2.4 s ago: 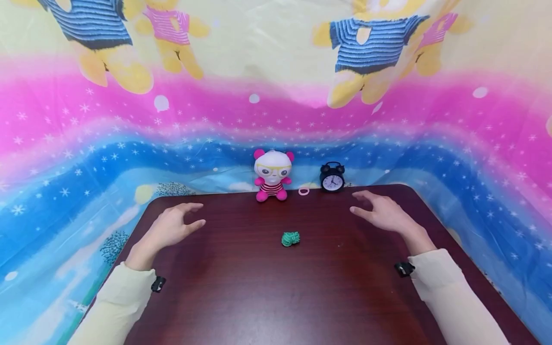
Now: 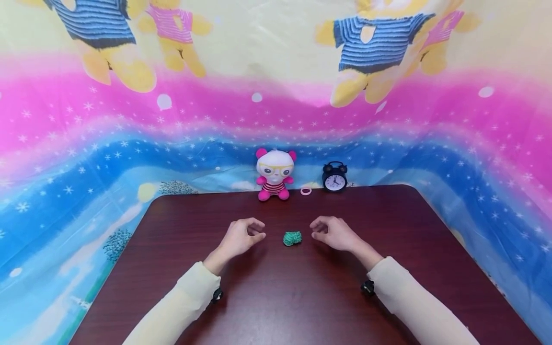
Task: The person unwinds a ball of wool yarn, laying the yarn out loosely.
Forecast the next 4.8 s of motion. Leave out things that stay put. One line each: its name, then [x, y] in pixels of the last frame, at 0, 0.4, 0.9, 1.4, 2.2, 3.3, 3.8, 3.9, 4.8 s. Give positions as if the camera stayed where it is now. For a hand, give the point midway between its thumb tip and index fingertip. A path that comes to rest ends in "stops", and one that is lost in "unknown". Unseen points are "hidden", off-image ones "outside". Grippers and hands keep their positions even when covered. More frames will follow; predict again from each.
left hand: [267, 232] [275, 235] [282, 238] [287, 238] [289, 241] [289, 237] [287, 235] stops
right hand: [314, 232] [310, 234] [306, 237] [304, 237] [300, 237] [300, 231] [300, 227] stops

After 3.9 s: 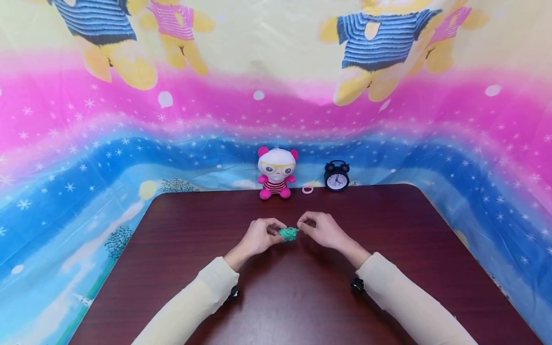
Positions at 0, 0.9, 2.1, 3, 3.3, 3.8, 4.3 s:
green ball of yarn: [289, 234] [287, 233] [285, 233] [287, 236] [289, 238] [286, 229] [277, 225]
left hand: [288, 234] [287, 231] [284, 234] [287, 236] [288, 237] [286, 235] [281, 223]
right hand: [300, 226] [303, 222] [311, 217] [298, 228] [297, 229] [304, 229] [314, 221]

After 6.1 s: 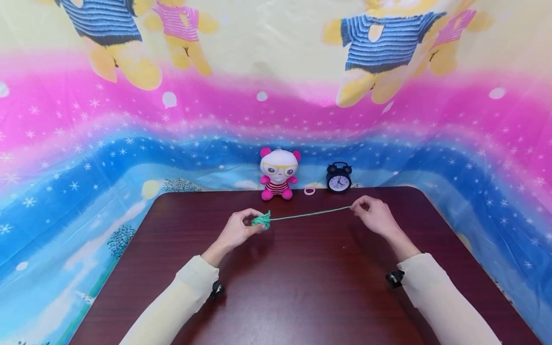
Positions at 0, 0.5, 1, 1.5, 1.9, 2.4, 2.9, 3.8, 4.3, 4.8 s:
green ball of yarn: [262, 221] [260, 219] [255, 214] [250, 215] [251, 216] [256, 216] [261, 219] [265, 220] [267, 220] [269, 221]
left hand: [268, 223] [265, 216] [258, 211] [256, 210] [255, 209] [258, 212] [264, 217] [267, 216] stops
right hand: [357, 207] [368, 204] [380, 204] [396, 202] [405, 204] [401, 213] [392, 228] [360, 221] [335, 222] [317, 224]

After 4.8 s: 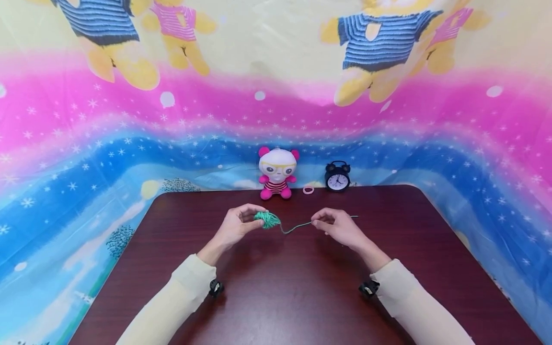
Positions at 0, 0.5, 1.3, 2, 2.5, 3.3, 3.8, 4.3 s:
green ball of yarn: [267, 220] [269, 220] [273, 224] [273, 226] [267, 222] [257, 216] [256, 213] [253, 213]
left hand: [268, 217] [269, 218] [272, 223] [272, 224] [269, 220] [261, 212] [255, 211] [254, 209]
right hand: [315, 222] [297, 224] [287, 227] [284, 231] [291, 227] [309, 222] [329, 214] [348, 211]

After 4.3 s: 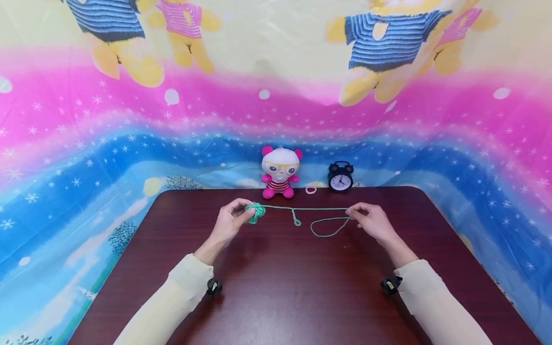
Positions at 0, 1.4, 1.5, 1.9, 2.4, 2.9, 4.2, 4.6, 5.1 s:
green ball of yarn: [255, 212] [258, 211] [259, 211] [261, 214] [262, 215] [264, 216] [270, 217] stops
left hand: [256, 208] [259, 209] [259, 209] [262, 211] [263, 211] [263, 212] [270, 215] stops
right hand: [351, 211] [394, 209] [393, 211] [388, 217] [369, 214] [335, 218] [290, 224] [285, 224] [293, 217]

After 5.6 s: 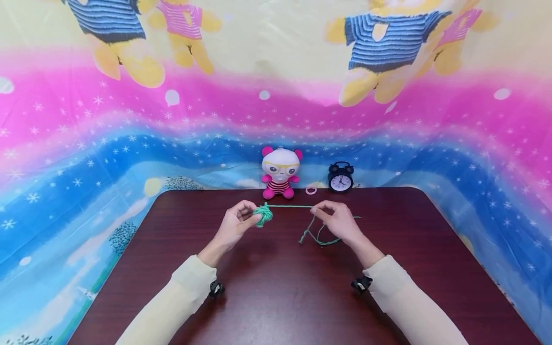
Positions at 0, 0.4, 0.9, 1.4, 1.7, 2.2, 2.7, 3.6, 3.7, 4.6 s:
green ball of yarn: [263, 215] [259, 215] [256, 214] [256, 219] [255, 217] [252, 212] [257, 214] stops
right hand: [314, 211] [335, 202] [357, 196] [389, 190] [401, 192] [419, 196] [405, 213] [380, 214] [374, 213] [324, 218]

